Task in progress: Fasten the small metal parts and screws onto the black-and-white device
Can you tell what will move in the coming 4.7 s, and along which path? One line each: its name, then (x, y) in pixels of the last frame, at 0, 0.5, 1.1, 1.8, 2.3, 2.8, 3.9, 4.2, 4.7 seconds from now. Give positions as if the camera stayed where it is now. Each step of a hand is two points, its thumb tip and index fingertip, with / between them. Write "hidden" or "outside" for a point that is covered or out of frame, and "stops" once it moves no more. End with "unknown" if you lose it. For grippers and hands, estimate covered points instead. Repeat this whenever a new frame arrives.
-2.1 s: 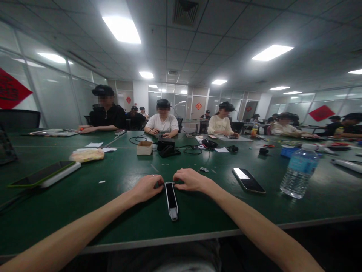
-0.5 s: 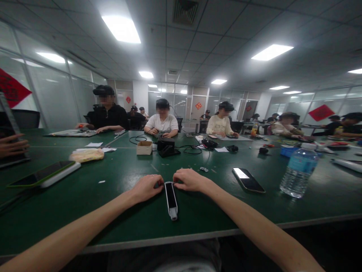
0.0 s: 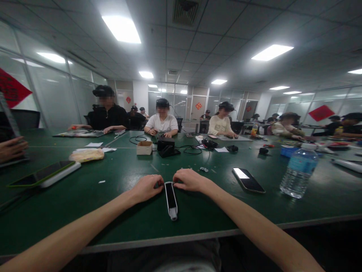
small silver metal bracket: (204, 169) (204, 169) (204, 169) (204, 169) (204, 169) hidden (160, 178) (161, 179) (157, 183)
left hand: (162, 187)/(163, 186) (162, 187)/(163, 186) (162, 187)/(163, 186) (162, 187)/(163, 186) (163, 187)/(163, 186) (163, 186)/(164, 183) (162, 171)/(161, 175) (162, 175)/(163, 173) (157, 181)/(159, 180)
right hand: (175, 186)/(174, 184) (176, 186)/(175, 183) (175, 186)/(174, 183) (175, 186)/(174, 183) (174, 186)/(172, 183) (181, 174)/(181, 171) (167, 180)/(162, 180) (168, 178)/(164, 178) (178, 182)/(176, 182)

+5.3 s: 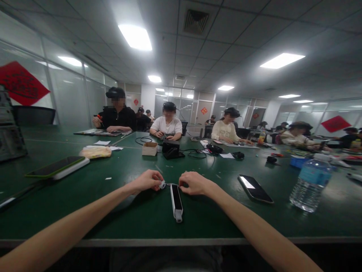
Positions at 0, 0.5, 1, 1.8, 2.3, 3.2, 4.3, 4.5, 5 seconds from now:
small silver metal bracket: hidden hidden hidden hidden hidden (189, 174) (180, 184) (181, 186) (182, 189)
right hand: (182, 188)/(181, 188) (182, 188)/(181, 189) (181, 189)/(181, 189) (181, 188)/(181, 188) (180, 188)/(180, 187) (196, 172)/(194, 172) (181, 184)/(179, 184) stops

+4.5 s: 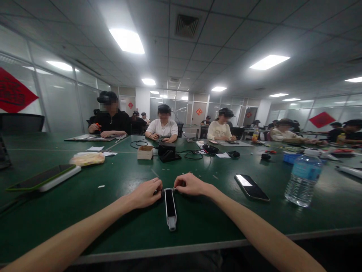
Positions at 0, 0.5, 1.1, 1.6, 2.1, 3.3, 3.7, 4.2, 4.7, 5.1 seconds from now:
right hand: (178, 189)/(175, 189) (176, 189)/(175, 189) (177, 193)/(173, 189) (196, 171)/(193, 170) (203, 176)/(199, 177) (177, 189)/(174, 189) (176, 189)/(174, 188) (178, 187)/(175, 185) (195, 174)/(190, 171) (195, 173)/(191, 173)

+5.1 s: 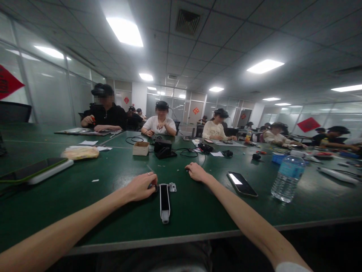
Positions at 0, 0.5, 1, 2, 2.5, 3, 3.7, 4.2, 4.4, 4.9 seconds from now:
left hand: (153, 187)/(155, 186) (153, 185)/(155, 186) (156, 180)/(157, 179) (159, 181)/(162, 178) (159, 183)/(160, 182) (155, 184)/(156, 183) (155, 185)/(153, 185) (154, 186)/(152, 186) (155, 186)/(153, 187) (158, 185)/(156, 185)
right hand: (190, 170)/(186, 170) (193, 169)/(193, 170) (179, 167)/(177, 168) (165, 179)/(162, 176) (163, 180)/(162, 177) (168, 178)/(166, 178) (175, 185)/(174, 186) (174, 187)/(173, 187) stops

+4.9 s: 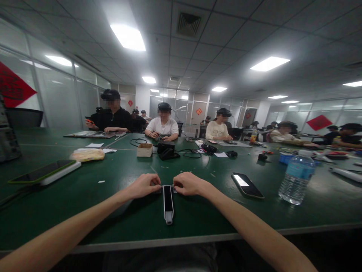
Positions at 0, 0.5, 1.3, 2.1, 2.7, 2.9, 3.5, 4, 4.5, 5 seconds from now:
right hand: (176, 188)/(176, 188) (176, 188)/(176, 188) (180, 185)/(178, 185) (192, 173)/(190, 173) (178, 189)/(179, 186) (176, 192)/(176, 186) stops

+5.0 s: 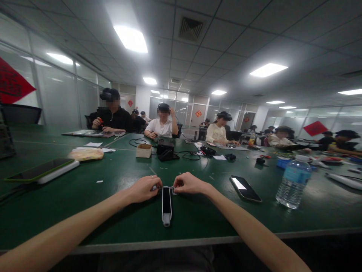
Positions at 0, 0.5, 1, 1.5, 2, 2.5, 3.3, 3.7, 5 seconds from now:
left hand: (157, 189)/(161, 189) (157, 189)/(161, 189) (157, 189)/(161, 189) (157, 190)/(161, 189) (157, 190)/(161, 189) (157, 190)/(161, 189) (157, 190)/(161, 189) (156, 190)/(161, 187) (162, 185)/(161, 180)
right hand: (174, 193)/(174, 190) (174, 192)/(175, 189) (174, 192)/(174, 190) (174, 189)/(174, 189) (176, 187)/(174, 189) (178, 186)/(175, 188) (192, 173)/(189, 167) (182, 177)/(182, 176) (165, 184)/(164, 181)

